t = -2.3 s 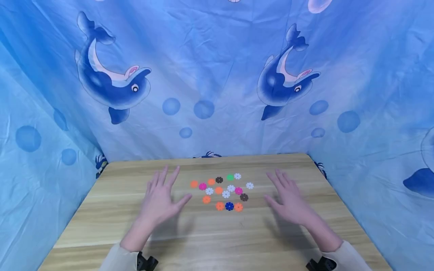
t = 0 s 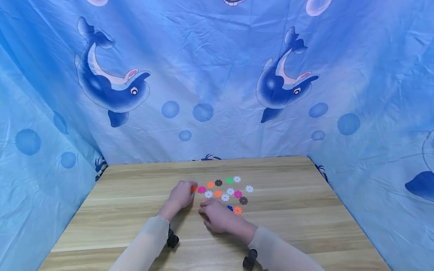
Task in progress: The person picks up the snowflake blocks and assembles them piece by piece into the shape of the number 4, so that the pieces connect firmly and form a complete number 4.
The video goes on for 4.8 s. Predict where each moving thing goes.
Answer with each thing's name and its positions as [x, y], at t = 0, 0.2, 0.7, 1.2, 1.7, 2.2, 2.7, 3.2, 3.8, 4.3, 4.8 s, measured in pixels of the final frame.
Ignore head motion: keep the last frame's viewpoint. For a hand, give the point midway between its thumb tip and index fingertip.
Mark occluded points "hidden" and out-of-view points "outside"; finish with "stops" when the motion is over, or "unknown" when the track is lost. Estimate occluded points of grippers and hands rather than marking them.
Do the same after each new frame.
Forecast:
orange snowflake block: [194, 189] [194, 190] [193, 194] [201, 185] [208, 184] [215, 184] [215, 188] [214, 189] [213, 188] [213, 187] [208, 185]
orange snowflake block: [203, 205] [203, 215] [208, 215] [222, 186] [219, 183] [223, 182] [221, 187] [221, 189] [220, 187] [220, 188] [216, 185]
left hand: [190, 190] [189, 192] [187, 196] [198, 188] [206, 186] [212, 186] [214, 191] [213, 193] [210, 190] [211, 190] [206, 188]
right hand: [197, 219] [198, 220] [203, 217] [217, 190] [216, 183] [219, 181] [219, 187] stops

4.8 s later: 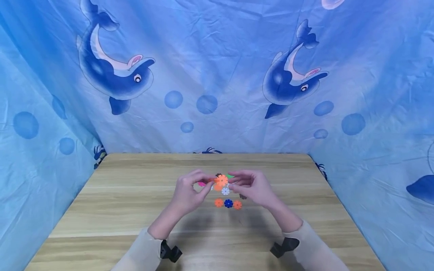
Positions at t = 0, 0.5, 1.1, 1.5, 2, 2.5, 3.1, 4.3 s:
orange snowflake block: [237, 205] [237, 205] [238, 205] [237, 205] [240, 181] [234, 176] [233, 179] [233, 180]
right hand: [225, 183] [238, 200] [233, 210] [233, 208] [237, 184] [231, 178] [230, 182] [230, 183]

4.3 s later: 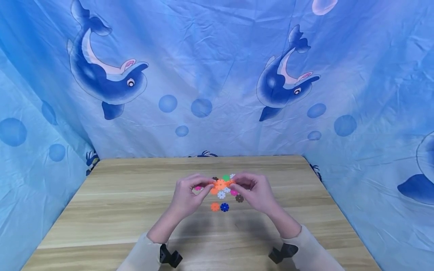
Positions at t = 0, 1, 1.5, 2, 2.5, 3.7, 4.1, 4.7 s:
right hand: [226, 187] [228, 189] [228, 189] [227, 189] [224, 188] [231, 187] [234, 192] [234, 201]

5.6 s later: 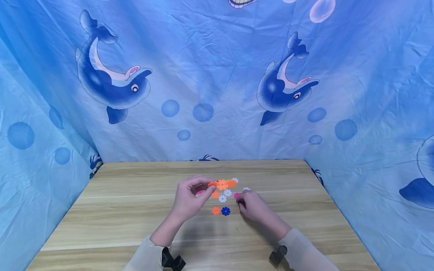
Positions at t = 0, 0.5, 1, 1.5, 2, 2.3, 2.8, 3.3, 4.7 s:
brown snowflake block: [241, 201] [243, 199] [241, 189] stops
right hand: [234, 205] [238, 201] [237, 191] [237, 187] [238, 184] [237, 186] [235, 187] [234, 188] [238, 189]

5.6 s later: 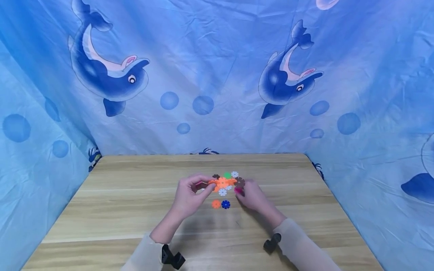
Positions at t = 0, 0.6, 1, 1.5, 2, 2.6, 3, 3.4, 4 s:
orange snowflake block: [214, 181] [214, 182] [214, 182] [210, 179] [206, 180] [208, 179] [204, 176] [206, 177] [210, 178]
orange snowflake block: [222, 182] [223, 183] [222, 183] [218, 180] [216, 180] [217, 180] [213, 176] [214, 177] [218, 179]
orange snowflake block: [231, 181] [232, 182] [231, 182] [227, 179] [224, 179] [226, 179] [222, 173] [223, 175] [227, 177]
brown snowflake block: [240, 182] [241, 183] [239, 182] [236, 179] [232, 179] [234, 178] [230, 172] [232, 174] [235, 176]
pink snowflake block: [239, 190] [240, 192] [241, 185] [242, 175] [243, 179] [246, 173] stops
left hand: [212, 186] [212, 186] [212, 186] [208, 183] [204, 185] [205, 183] [202, 180] [204, 181] [207, 182]
right hand: [233, 195] [237, 195] [236, 187] [235, 177] [237, 180] [242, 174] stops

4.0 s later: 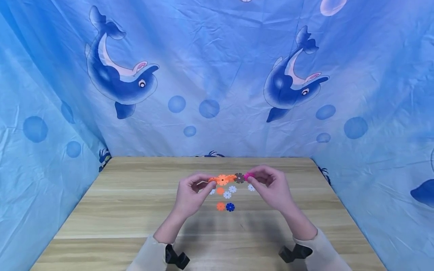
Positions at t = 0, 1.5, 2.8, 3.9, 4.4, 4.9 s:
orange snowflake block: [222, 180] [222, 179] [220, 179] [215, 175] [216, 177] [217, 178]
orange snowflake block: [231, 178] [230, 178] [227, 176] [222, 171] [223, 173] [224, 174]
brown snowflake block: [239, 178] [238, 179] [235, 173] [230, 168] [231, 170] [232, 171]
pink snowflake block: [248, 176] [247, 178] [244, 171] [238, 165] [239, 167] [240, 168]
right hand: [244, 178] [243, 180] [241, 174] [247, 183] [248, 186] [247, 190]

